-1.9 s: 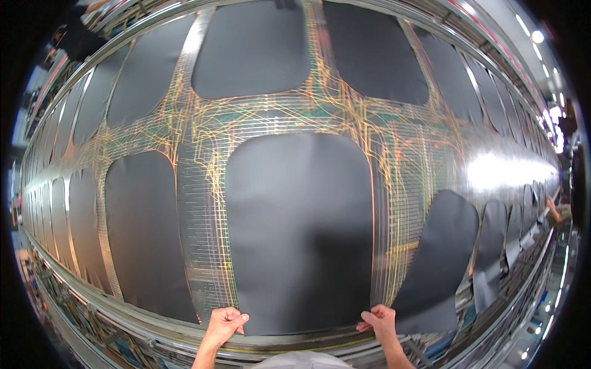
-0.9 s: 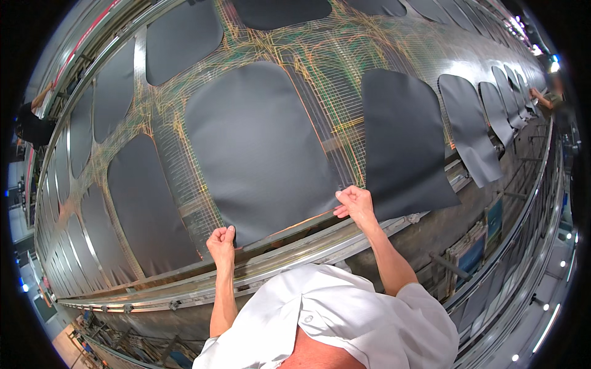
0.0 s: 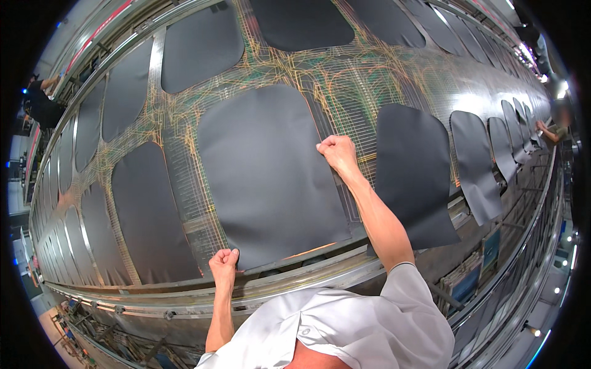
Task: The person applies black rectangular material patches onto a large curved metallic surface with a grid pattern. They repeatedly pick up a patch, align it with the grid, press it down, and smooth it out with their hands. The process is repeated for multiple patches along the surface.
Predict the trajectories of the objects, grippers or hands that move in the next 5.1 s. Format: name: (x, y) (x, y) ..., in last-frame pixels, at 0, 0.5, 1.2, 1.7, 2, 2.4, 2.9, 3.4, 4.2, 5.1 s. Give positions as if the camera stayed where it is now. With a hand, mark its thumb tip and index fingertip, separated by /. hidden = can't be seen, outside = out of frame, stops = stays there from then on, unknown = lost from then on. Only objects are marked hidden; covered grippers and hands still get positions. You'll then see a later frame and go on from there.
left hand: (236, 250)/(235, 254) (235, 250)/(233, 254) (235, 251)/(234, 255) (233, 251)/(232, 254) (233, 250)/(232, 254) (235, 251)/(234, 255) (241, 250)/(239, 255) (242, 252)/(241, 257) (243, 255)/(241, 258) (277, 179)/(274, 155)
right hand: (318, 148)/(323, 151) (318, 148)/(323, 149) (319, 149)/(324, 150) (319, 147)/(325, 149) (319, 147)/(325, 148) (321, 147)/(325, 149) (330, 142)/(334, 137) (259, 158)/(247, 141) (225, 204)/(210, 179) (275, 177)/(296, 153)

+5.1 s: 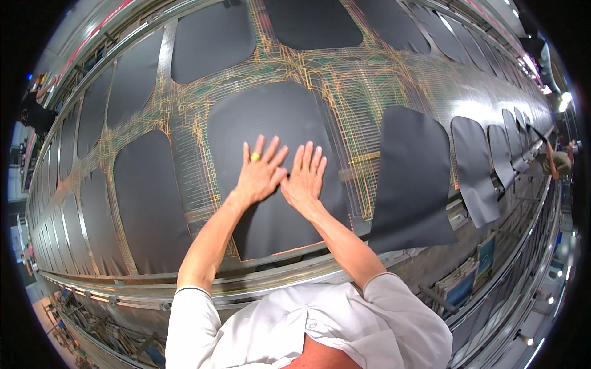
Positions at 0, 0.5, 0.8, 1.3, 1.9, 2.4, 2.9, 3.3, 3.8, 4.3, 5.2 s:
black rounded rectangular patch: (413, 178) (413, 178) (413, 178) (413, 178) (413, 178) (413, 178) (407, 178) (423, 181) (442, 158) (455, 121) (443, 38)
left hand: (282, 172)/(280, 149) (276, 263)/(273, 236) (243, 265)/(225, 251) (250, 283)/(229, 273) (246, 275)/(227, 266) (336, 254)/(328, 246) (357, 227)/(344, 231) (376, 212)/(376, 218) (415, 163)/(415, 169) (444, 92)/(443, 101) outside
right hand: (280, 171)/(302, 148) (306, 216)/(320, 190) (271, 179)/(268, 152) (240, 207)/(234, 178) (266, 279)/(259, 259) (447, 221)/(451, 222) (435, 231)/(430, 233) (466, 215)/(471, 223) (506, 165)/(505, 168) (525, 122)/(524, 128) (524, 40)/(523, 39)

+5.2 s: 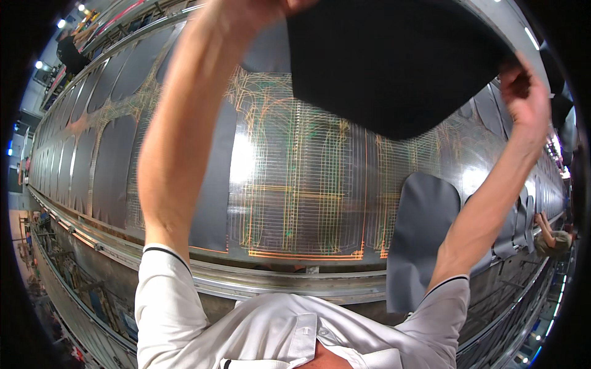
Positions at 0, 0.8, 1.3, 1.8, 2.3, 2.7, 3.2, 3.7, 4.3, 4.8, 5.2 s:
black rounded rectangular patch: (392, 60) (306, 150) (304, 170) (305, 176) stops
left hand: outside (240, 184)/(234, 195) (246, 217)/(240, 229) (244, 226)/(239, 238) (245, 231)/(242, 243) (248, 235)/(245, 246) (251, 240)/(247, 251) (252, 243)/(246, 253) (252, 247)/(245, 256) stops
right hand: (513, 49)/(511, 48) (356, 202)/(359, 198) (351, 230)/(353, 228) (349, 240)/(350, 241) (350, 243)/(351, 246) (353, 245)/(356, 250) (355, 248)/(358, 254) (356, 252)/(360, 258) stops

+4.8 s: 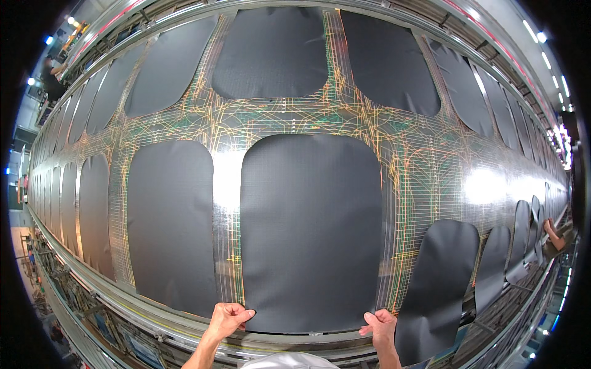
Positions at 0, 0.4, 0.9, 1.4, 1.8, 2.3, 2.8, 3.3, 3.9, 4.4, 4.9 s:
left hand: (253, 311)/(245, 319) (253, 311)/(247, 319) (253, 311)/(245, 319) (253, 311)/(246, 320) (253, 312)/(246, 320) (253, 312)/(246, 321) (252, 312)/(246, 321) (253, 313)/(246, 321) (251, 312)/(243, 320) (247, 303)/(241, 312) (245, 300)/(241, 307)
right hand: (367, 314)/(372, 320) (367, 314)/(372, 320) (367, 314)/(371, 320) (367, 314)/(372, 320) (367, 315)/(371, 320) (367, 314)/(371, 320) (367, 315)/(371, 320) (367, 316)/(372, 320) (366, 315)/(370, 321) (363, 308)/(364, 313) (362, 306)/(361, 311)

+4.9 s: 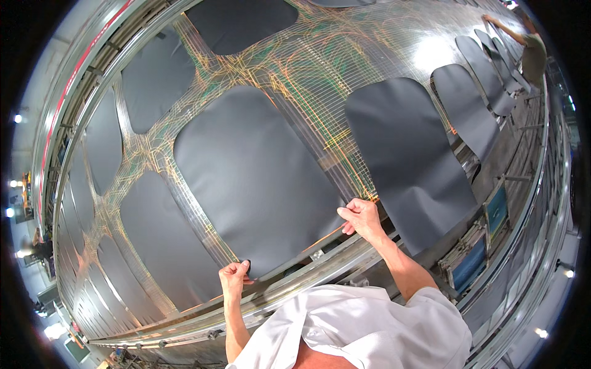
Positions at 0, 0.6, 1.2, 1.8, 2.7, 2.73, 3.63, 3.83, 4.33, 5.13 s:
black rounded rectangular patch: (253, 181) (254, 180) (254, 180) (254, 180) (248, 184) (248, 184) (252, 180) (250, 179) (240, 176) (242, 174)
left hand: (245, 261)/(247, 270) (244, 261)/(245, 270) (245, 261)/(246, 269) (244, 261)/(246, 271) (249, 257)/(250, 267) (249, 257)/(250, 267) (247, 259)/(247, 271) (248, 261)/(251, 271) (266, 195)/(249, 171) (241, 181)/(229, 157)
right hand: (340, 209)/(345, 215) (339, 210)/(344, 216) (340, 210)/(344, 215) (341, 211)/(346, 216) (350, 205)/(356, 207) (350, 206)/(356, 207) (292, 237)/(285, 219) (258, 258)/(236, 247) (227, 149)/(212, 141) (253, 160)/(236, 148)

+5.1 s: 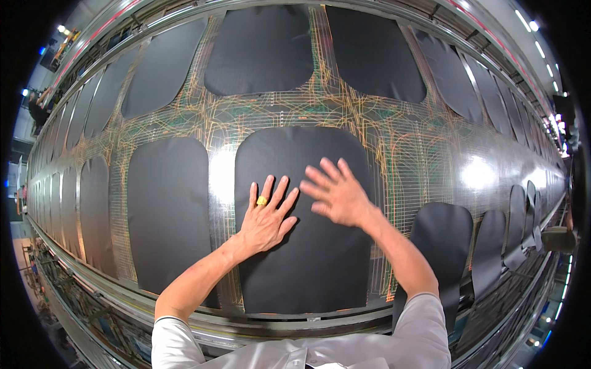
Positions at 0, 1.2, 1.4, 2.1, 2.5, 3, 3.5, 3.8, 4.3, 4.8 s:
black rounded rectangular patch: (304, 220) (313, 242) (310, 248) (329, 250) stops
black rounded rectangular patch: (441, 260) (441, 260) (441, 260) (441, 260) (405, 250) (408, 258) (443, 275) (466, 261) (494, 185) (459, 171)
left hand: (291, 219)/(294, 190) (286, 263)/(281, 236) (283, 264)/(279, 238) (296, 318)/(302, 299) (365, 319)/(352, 316) (386, 323)/(382, 325) (421, 325)/(419, 328) (463, 318)/(462, 320) (551, 235)/(542, 225) (471, 223)/(462, 233)
right hand: (314, 207)/(305, 184) (324, 218)/(349, 198) (321, 265)/(352, 246) (386, 324)/(394, 308) (447, 310)/(446, 307) (441, 307)/(434, 304) (489, 314)/(484, 319) (532, 282)/(526, 283) (571, 195)/(566, 196) (535, 210)/(528, 209)

